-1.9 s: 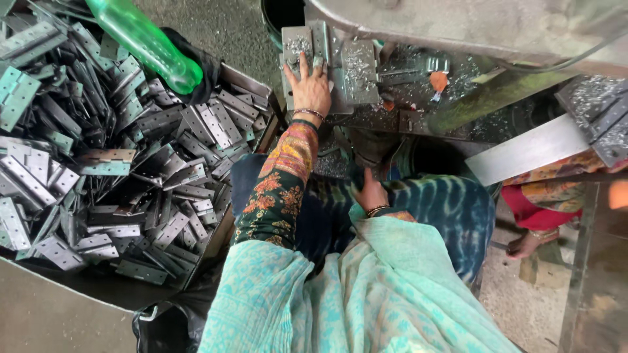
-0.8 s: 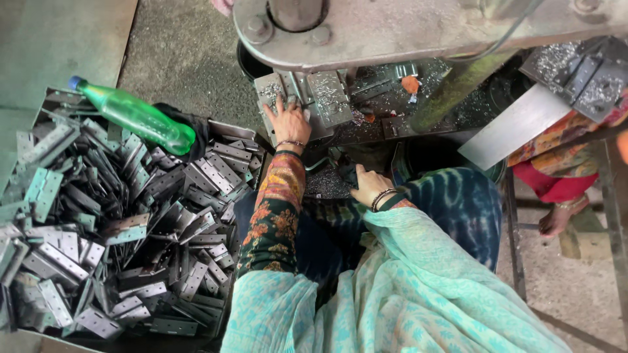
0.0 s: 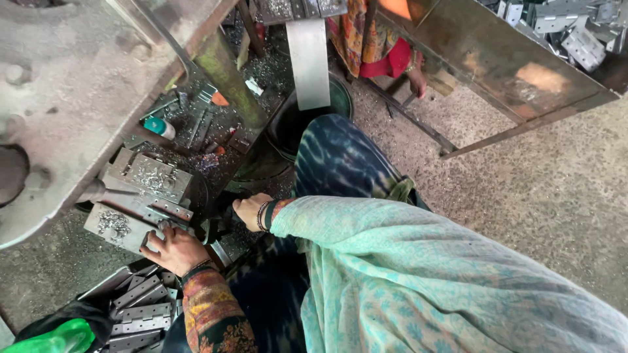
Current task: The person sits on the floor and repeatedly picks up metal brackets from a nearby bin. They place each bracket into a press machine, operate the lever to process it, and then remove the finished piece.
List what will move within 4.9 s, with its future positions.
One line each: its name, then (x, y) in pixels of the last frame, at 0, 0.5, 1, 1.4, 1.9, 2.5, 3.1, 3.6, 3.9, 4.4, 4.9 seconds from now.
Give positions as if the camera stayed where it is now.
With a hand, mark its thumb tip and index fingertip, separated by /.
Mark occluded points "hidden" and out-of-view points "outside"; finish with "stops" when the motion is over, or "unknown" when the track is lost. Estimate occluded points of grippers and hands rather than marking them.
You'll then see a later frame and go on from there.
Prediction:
press lever with black grip: (225, 211) (219, 223) (232, 223) (231, 221) (231, 218) (243, 214) (244, 215) (250, 215) (258, 215) (247, 218) (240, 226)
steel hinge with holes: (167, 213) (163, 234) (178, 207) (164, 217) (164, 210) (159, 206) (147, 202) (144, 199) (140, 195) (123, 205) (123, 205)
left hand: (181, 234)/(181, 235) (163, 254)/(152, 249) (168, 232)/(160, 227) (181, 224)/(163, 223) (185, 217)/(180, 219) (181, 210)/(177, 215) (168, 217)/(160, 211) (174, 209)/(165, 210) (166, 210)/(157, 205) (165, 215)/(149, 218) (170, 303)/(140, 316)
right hand: (252, 219)/(241, 203) (239, 234)/(240, 214) (197, 206)/(192, 195) (203, 212)/(184, 214) (257, 225)/(234, 205) (269, 222)/(252, 201) (271, 222)/(254, 201) (272, 221)/(255, 199) (273, 222)/(257, 201) (268, 221)/(247, 198) (257, 228)/(236, 206)

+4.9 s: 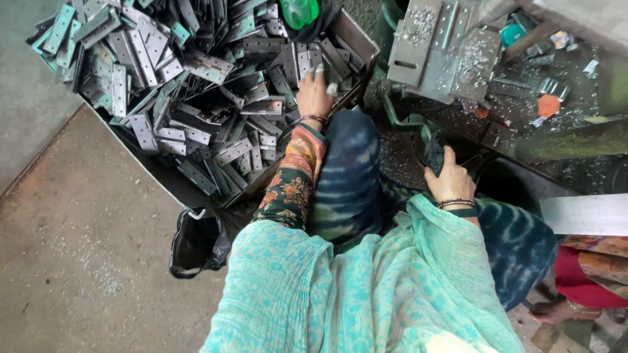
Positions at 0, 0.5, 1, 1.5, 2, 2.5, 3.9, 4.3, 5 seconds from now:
press lever with black grip: (434, 155) (435, 152) (437, 154) (439, 153) (434, 153) (431, 158) (431, 160) (421, 170) (423, 164)
steel hinge with holes: (308, 65) (296, 59) (359, 61) (437, 69) (436, 66) (438, 63) (443, 46) (443, 41) (447, 30)
left hand: (330, 89)/(319, 64) (310, 84)/(306, 62) (359, 69)/(362, 33) (425, 90)/(429, 75) (420, 89)/(418, 85) (423, 88)/(420, 84) (427, 76)/(428, 67) (429, 68)/(432, 56) (436, 60)/(432, 53)
right hand: (426, 171)/(448, 145) (427, 168)/(450, 143) (429, 171)/(452, 146) (431, 171)/(452, 145) (428, 174)/(450, 150) (426, 177)/(448, 154) (424, 181)/(447, 159) (414, 176)/(434, 162) (413, 176)/(433, 163)

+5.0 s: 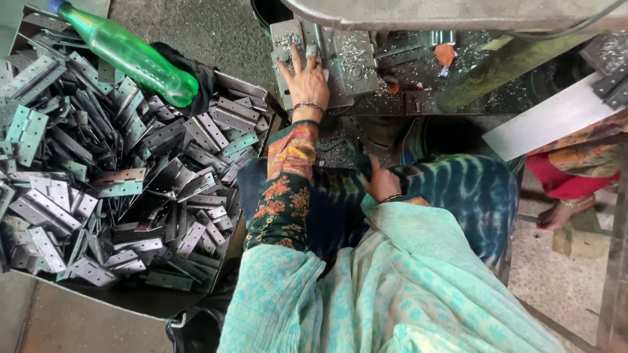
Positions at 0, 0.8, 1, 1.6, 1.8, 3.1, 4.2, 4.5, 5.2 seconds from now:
press lever with black grip: (362, 165) (360, 153) (358, 152) (360, 153) (365, 140) (367, 170) (364, 164) (366, 171) (365, 171)
steel hinge with holes: (318, 45) (322, 87) (323, 84) (320, 90) (326, 97) (322, 80) (325, 81) (322, 77) (324, 68)
left hand: (323, 74)/(317, 67) (320, 116)/(317, 104) (319, 111)/(315, 106) (324, 107)/(322, 95) (324, 102)/(318, 95) (336, 102)/(323, 99) (328, 105)/(324, 103) (330, 102)/(325, 100) (329, 93)/(322, 88)
right hand: (359, 179)/(370, 159) (363, 175)/(372, 149) (363, 175)/(372, 148) (359, 170)/(373, 147) (362, 145)/(376, 122) (368, 189)/(375, 160) (365, 182)/(376, 159) stops

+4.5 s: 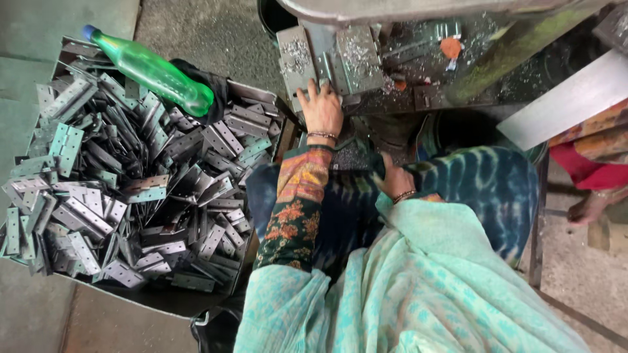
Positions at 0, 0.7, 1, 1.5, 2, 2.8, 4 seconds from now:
press lever with black grip: (377, 164) (375, 164) (373, 158) (374, 153) (374, 161) (375, 149) (374, 146)
steel hinge with holes: (328, 75) (329, 65) (325, 58) (324, 51) (323, 45) hidden (319, 33)
left hand: (337, 98)/(332, 97) (335, 89)/(328, 85) (328, 82)/(324, 78) (332, 85)/(324, 80) (330, 78)/(325, 70) (239, 175)/(228, 169) (252, 124)/(224, 131)
right hand: (373, 174)/(384, 150) (373, 175)/(386, 151) (376, 177)/(385, 151) (377, 173)/(387, 148) (374, 174)/(384, 150) (380, 167)/(388, 136) (375, 163)/(385, 131)

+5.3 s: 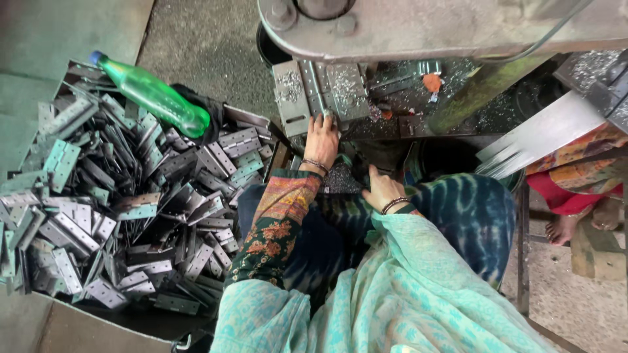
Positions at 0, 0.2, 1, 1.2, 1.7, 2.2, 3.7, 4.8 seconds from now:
steel hinge with holes: (323, 110) (323, 109) (323, 103) (324, 97) (322, 103) (321, 98) (318, 84) (318, 88)
left hand: (335, 134)/(332, 126) (336, 133)/(332, 127) (325, 124)/(329, 116) (326, 123)/(330, 115) (329, 127)/(332, 121) (327, 127)/(330, 119) (321, 112)/(320, 111) (319, 115)/(318, 110)

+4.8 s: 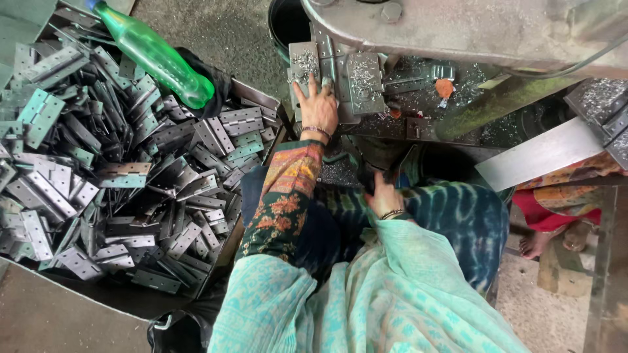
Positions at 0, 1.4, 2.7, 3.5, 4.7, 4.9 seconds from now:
steel hinge with holes: (332, 73) (332, 70) (329, 60) (336, 111) (333, 104) (335, 101)
left hand: (329, 102)/(328, 97) (332, 108)/(326, 101) (328, 95)/(328, 88) (336, 136)/(334, 126) (333, 123)/(330, 107) (335, 129)/(329, 117)
right hand: (366, 194)/(379, 168) (366, 190)/(377, 168) (360, 192)/(373, 173) (367, 192)/(379, 173) (350, 135)/(342, 119) (353, 140)/(350, 125)

